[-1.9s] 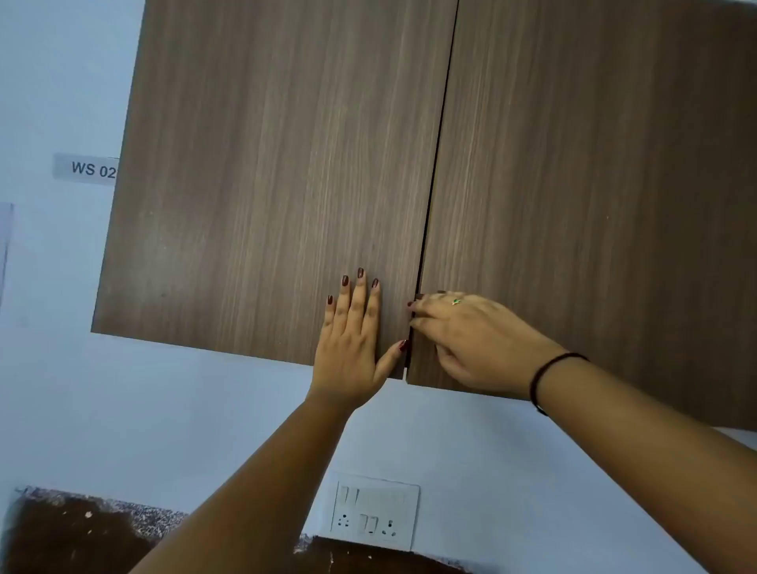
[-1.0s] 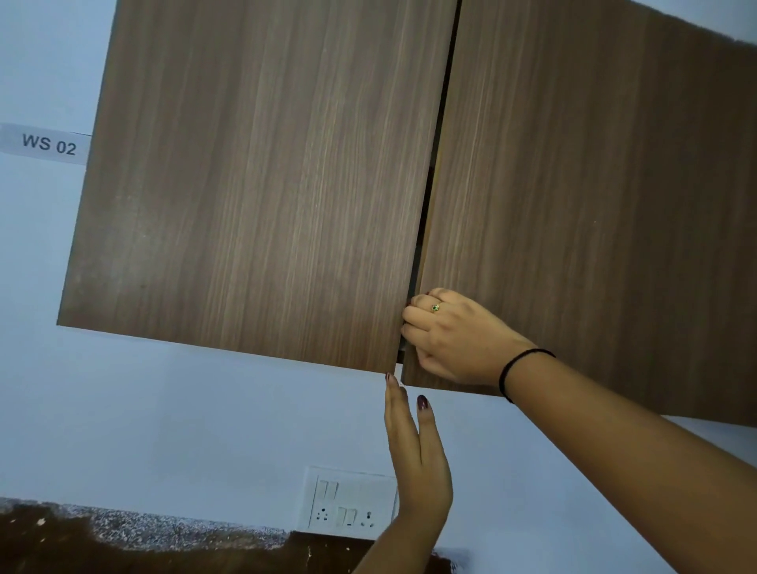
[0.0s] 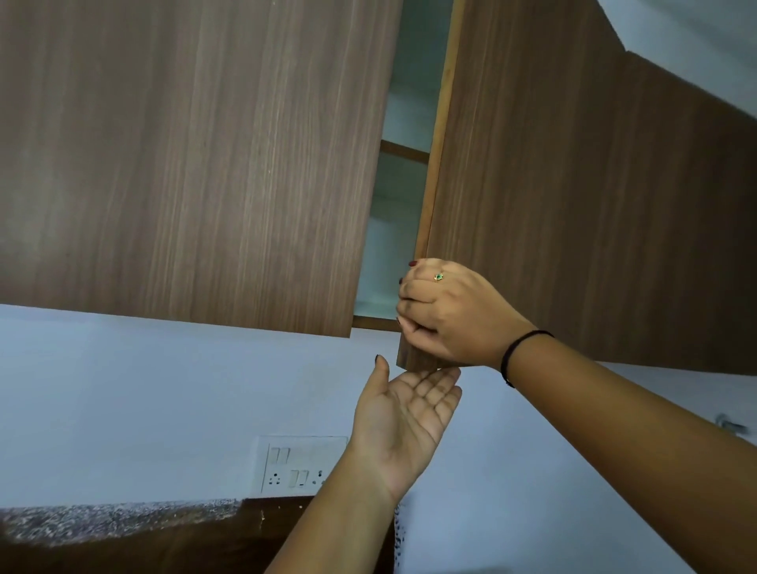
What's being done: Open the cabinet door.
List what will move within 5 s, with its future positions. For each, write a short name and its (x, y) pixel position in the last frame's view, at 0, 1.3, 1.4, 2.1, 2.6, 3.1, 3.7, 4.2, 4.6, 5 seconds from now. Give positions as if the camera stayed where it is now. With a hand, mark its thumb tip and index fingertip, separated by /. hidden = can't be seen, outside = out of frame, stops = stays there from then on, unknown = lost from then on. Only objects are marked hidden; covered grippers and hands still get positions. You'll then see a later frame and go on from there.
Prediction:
wood-grain cabinet door with white inside: (518, 187) outside outside outside outside outside outside stops
left hand: (389, 352)/(442, 371) (591, 407)/(679, 439) (616, 413)/(693, 448) outside outside outside outside (549, 410)/(605, 445) (396, 354)/(455, 383) (310, 294)/(359, 325)
right hand: (399, 303)/(408, 307) (741, 378)/(729, 384) outside outside outside outside outside (715, 470)/(658, 418) (534, 421)/(507, 389) (399, 387)/(390, 360)

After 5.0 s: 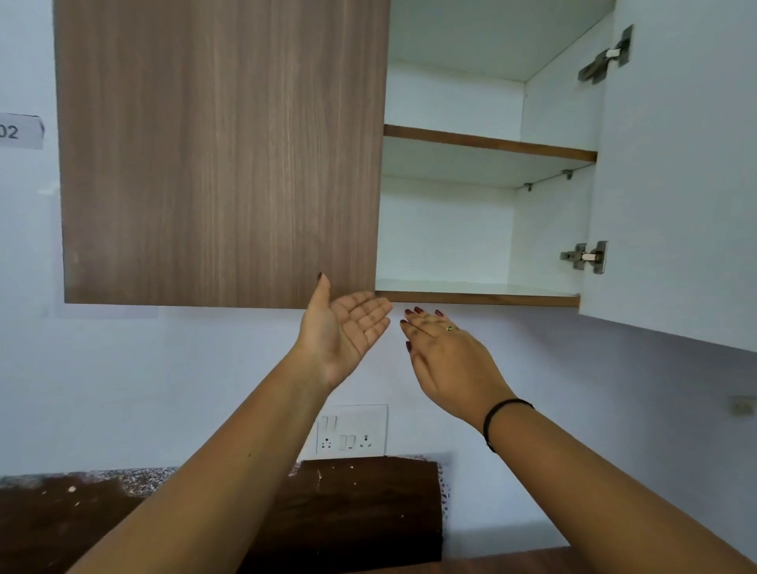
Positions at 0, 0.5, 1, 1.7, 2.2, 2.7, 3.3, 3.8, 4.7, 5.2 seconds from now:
wood-grain cabinet door with white inside: (221, 151) (221, 151) (221, 151) (238, 120) (243, 121) (252, 112) (248, 87) (207, 55) outside outside
left hand: (328, 274)/(376, 297) (355, 257)/(374, 280) (400, 257)/(391, 261) (372, 273)/(377, 264) (371, 274)/(370, 269) (372, 277)/(373, 272) (362, 287)/(374, 275) (335, 307)/(332, 286) outside unknown
right hand: (414, 347)/(406, 326) (375, 345)/(369, 327) (362, 334)/(366, 322) (361, 312)/(360, 308) (363, 313)/(365, 309) (363, 319)/(367, 314) (351, 334)/(361, 328) (295, 365)/(315, 361) outside unknown

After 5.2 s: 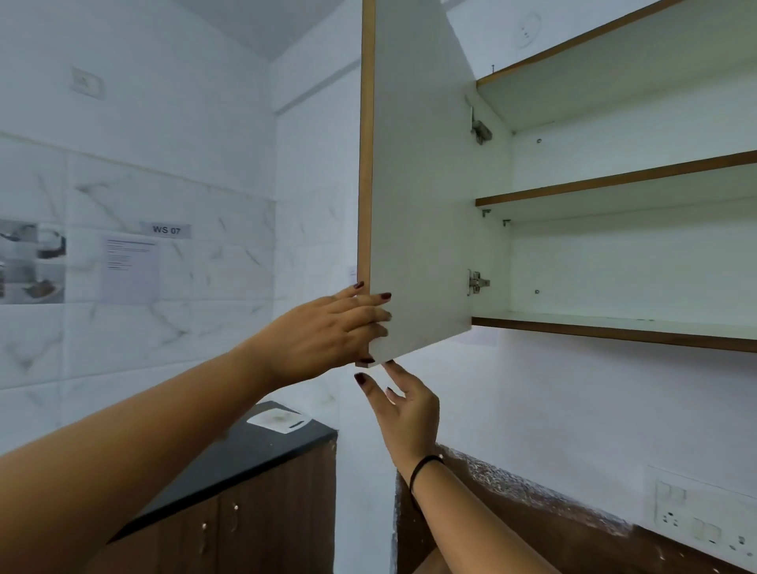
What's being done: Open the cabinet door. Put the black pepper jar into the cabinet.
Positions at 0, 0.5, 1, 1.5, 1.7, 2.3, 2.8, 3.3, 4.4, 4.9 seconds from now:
wood-grain cabinet door with white inside: (420, 189) (394, 183) (391, 188) stops
left hand: (370, 346)/(378, 327) (319, 339)/(325, 322) (302, 340)/(319, 316) (318, 346)/(325, 324) (328, 346)/(332, 320) (413, 413)/(410, 379) (478, 540)/(474, 502) outside/(481, 571) outside outside
right hand: (360, 378)/(379, 356) (344, 365)/(345, 353) (309, 385)/(322, 329) (312, 389)/(328, 336) (330, 393)/(343, 341) (432, 442)/(440, 386) outside/(515, 509) outside outside outside

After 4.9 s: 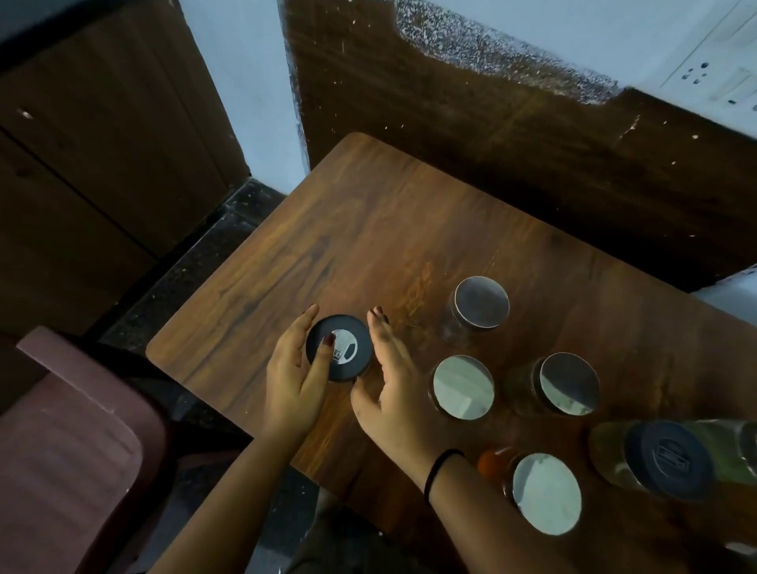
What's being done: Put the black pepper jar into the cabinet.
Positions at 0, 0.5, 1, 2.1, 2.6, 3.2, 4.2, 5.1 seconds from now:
black pepper jar with grey lid: (341, 348) (338, 349) (347, 343) (472, 186) (608, 128) outside outside hidden
left hand: (327, 337)/(315, 305) (332, 352)/(317, 323) (284, 333)/(309, 316) (480, 277)/(442, 192) (471, 96)/(495, 117) outside/(720, 6) outside unknown
right hand: (352, 379)/(371, 311) (332, 382)/(366, 312) (331, 376)/(375, 311) (558, 226)/(533, 186) outside/(606, 114) outside unknown

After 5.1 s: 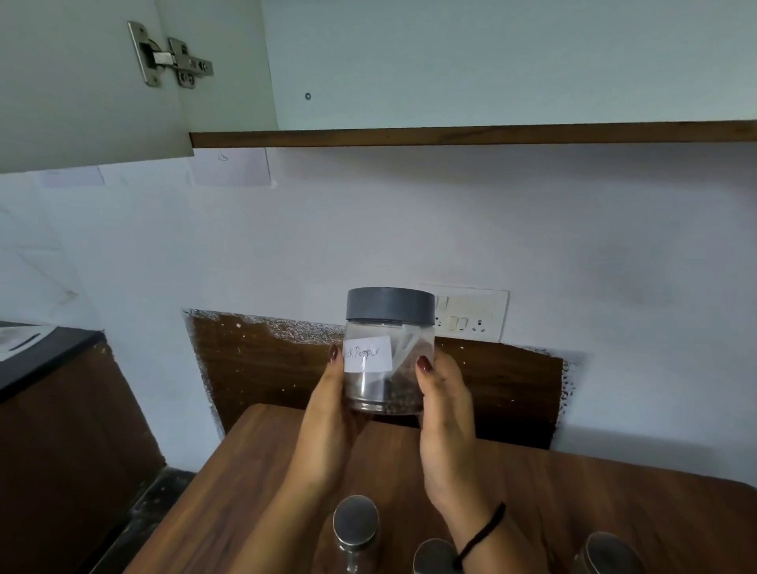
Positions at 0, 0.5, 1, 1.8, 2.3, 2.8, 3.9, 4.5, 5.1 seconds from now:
black pepper jar with grey lid: (389, 350) (385, 347) (388, 349) (385, 270) (291, 126) (244, 72) (238, 80) (234, 85) (219, 74)
left hand: (344, 352)/(379, 344) (342, 347)/(380, 344) (341, 358)/(379, 356) (326, 289)/(370, 284) (239, 135)/(231, 104) (217, 113)/(209, 79) (221, 113)/(210, 88) (222, 115)/(213, 95) (218, 95)/(227, 81)
right hand: (418, 361)/(400, 343) (419, 355)/(410, 322) (417, 351)/(409, 322) (391, 313)/(402, 244) (282, 159)/(318, 111) (231, 97)/(267, 58) (231, 105)/(278, 78) (236, 107)/(271, 98) (268, 93)/(259, 101)

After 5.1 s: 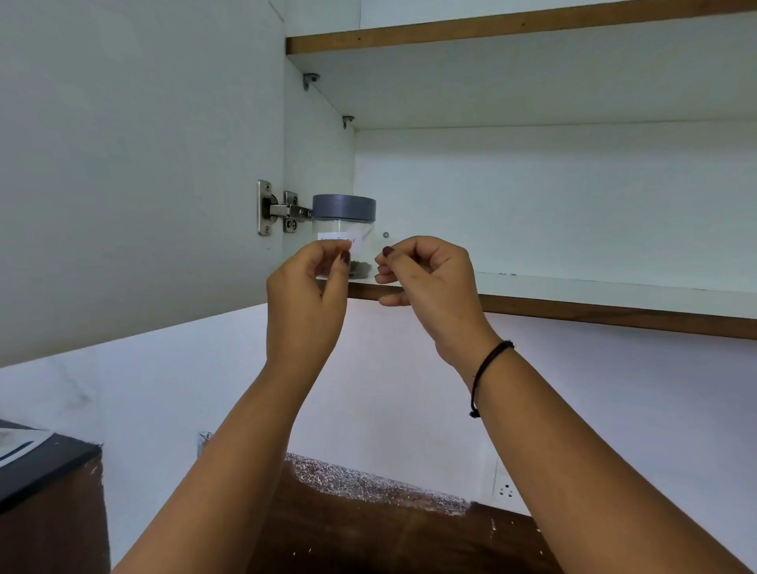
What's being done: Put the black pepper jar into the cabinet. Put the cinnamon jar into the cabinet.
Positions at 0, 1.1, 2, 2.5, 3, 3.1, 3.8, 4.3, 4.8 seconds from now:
left hand: (338, 254)/(349, 241) outside outside outside outside outside outside outside outside
right hand: (391, 256)/(381, 264) outside outside outside outside outside outside outside outside

